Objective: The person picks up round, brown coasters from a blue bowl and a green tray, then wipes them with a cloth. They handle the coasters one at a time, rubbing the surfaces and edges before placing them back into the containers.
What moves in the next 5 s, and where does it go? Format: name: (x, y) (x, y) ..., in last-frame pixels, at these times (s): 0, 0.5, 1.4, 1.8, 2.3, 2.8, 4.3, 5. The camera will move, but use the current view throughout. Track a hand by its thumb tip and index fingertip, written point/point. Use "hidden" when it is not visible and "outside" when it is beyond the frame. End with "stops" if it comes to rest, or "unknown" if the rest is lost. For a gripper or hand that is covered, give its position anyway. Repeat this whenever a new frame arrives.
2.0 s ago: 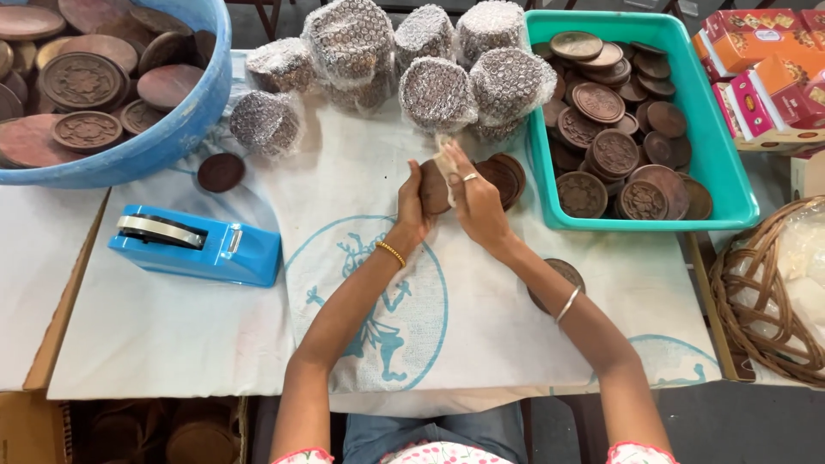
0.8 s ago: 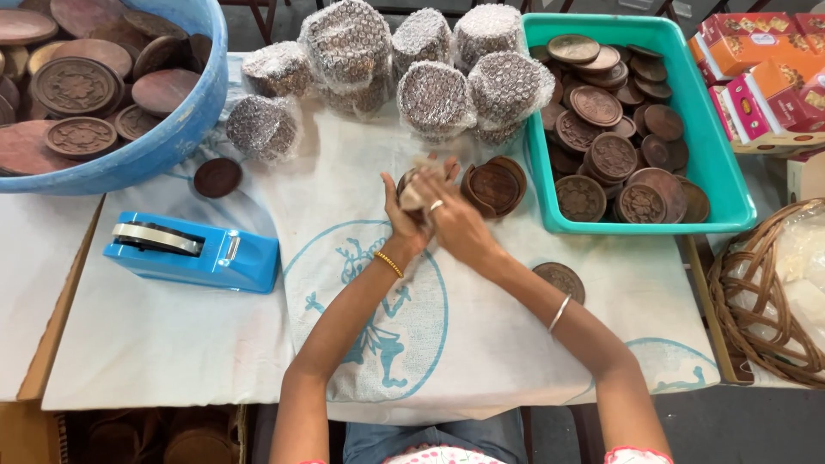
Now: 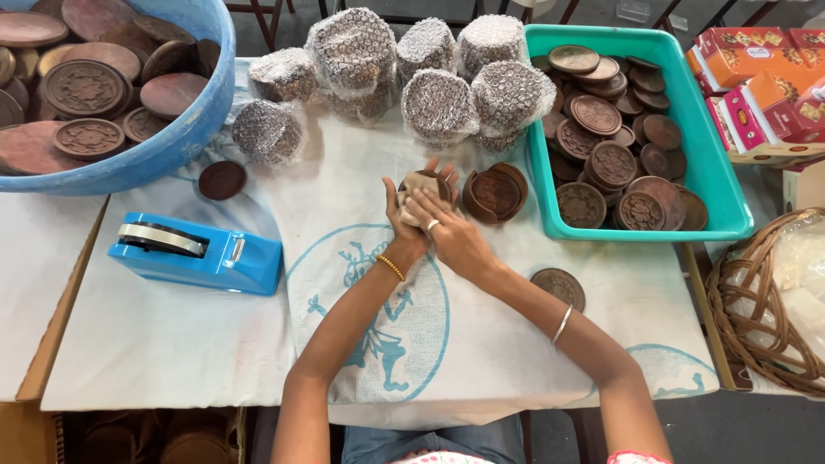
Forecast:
beige wiping cloth: (416, 197) (423, 192) (418, 199) (417, 198) (411, 196) (429, 181) (441, 172) (423, 196)
left hand: (381, 177)/(437, 160) (383, 177)/(439, 162) (389, 176)/(443, 166) (388, 176)/(443, 163) (391, 174)/(448, 164) (397, 175)/(454, 170) (394, 174)/(439, 167) (392, 173)/(445, 164)

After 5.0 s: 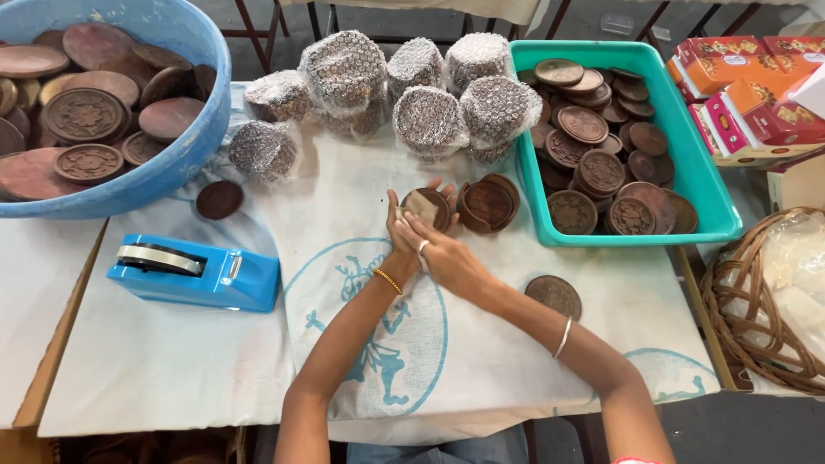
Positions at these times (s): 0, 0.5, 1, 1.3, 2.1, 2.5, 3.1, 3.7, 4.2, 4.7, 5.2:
beige wiping cloth: (419, 210) (422, 204) (447, 182) (421, 211) (418, 212) (417, 211) (436, 194) (459, 185) (438, 212) (429, 219) (447, 189)
right hand: (434, 241)/(408, 213) (435, 236)/(410, 210) (445, 228)/(420, 198) (439, 242)/(408, 216) (441, 246)/(410, 216) (438, 246)/(408, 219) (444, 236)/(418, 202) (461, 231)/(437, 191) (450, 247)/(426, 212) (443, 250)/(418, 218) (445, 235)/(425, 202)

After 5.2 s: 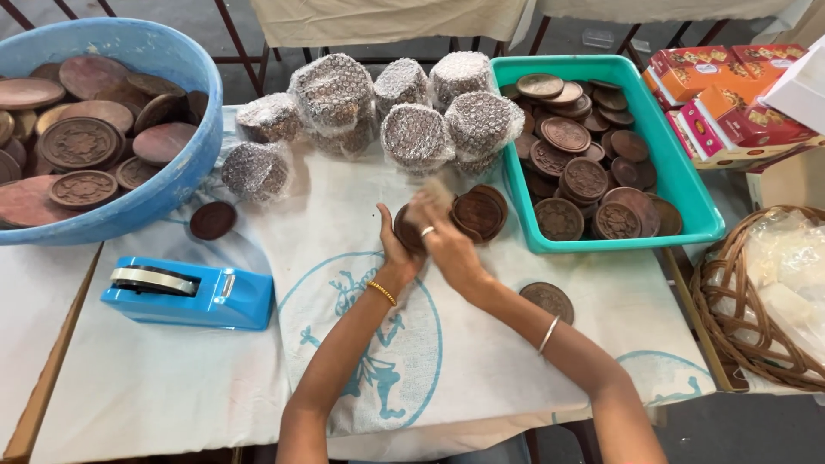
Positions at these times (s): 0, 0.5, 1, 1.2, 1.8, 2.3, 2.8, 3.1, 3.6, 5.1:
beige wiping cloth: (434, 198) (448, 187) (602, 137) (611, 139) (624, 135) (642, 130) (613, 132) (567, 145) (385, 194) (417, 153)
round brown coaster: (416, 227) (421, 225) (467, 200) (482, 204) (482, 209) (470, 201) stops
round brown carved coaster: (545, 307) (545, 307) (545, 307) (545, 307) (545, 307) (545, 307) (539, 307) (475, 230) (378, 202) (409, 195)
left hand: (373, 206)/(423, 198) (393, 197)/(434, 194) (473, 186)/(470, 167) (482, 185)/(480, 173) (484, 219)/(470, 195) (528, 293)/(505, 253) (543, 341)/(546, 282) (472, 242)/(486, 216) (351, 189)/(391, 174) (389, 176)/(420, 164)
right hand: (435, 243)/(414, 212) (459, 219)/(440, 194) (621, 153)/(627, 113) (637, 155)/(646, 111) (648, 153)/(661, 108) (666, 145)/(685, 105) (629, 145)/(642, 106) (579, 154)/(586, 113) (395, 210)/(379, 193) (420, 175)/(415, 143)

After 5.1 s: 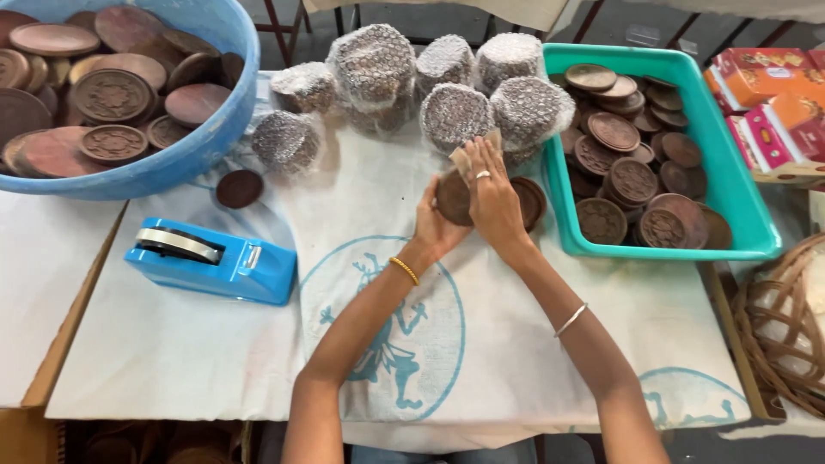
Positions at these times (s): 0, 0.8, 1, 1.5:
beige wiping cloth: (472, 155) (446, 172) (467, 164) (405, 279)
round brown carved coaster: (458, 197) (446, 205) (452, 200) (431, 191)
left hand: (436, 175)/(468, 164) (423, 177)/(466, 171) (418, 177)/(460, 172) (387, 169)/(427, 152)
right hand: (472, 178)/(470, 143) (451, 208)/(424, 189) (472, 187)/(457, 156) (385, 294)/(412, 273)

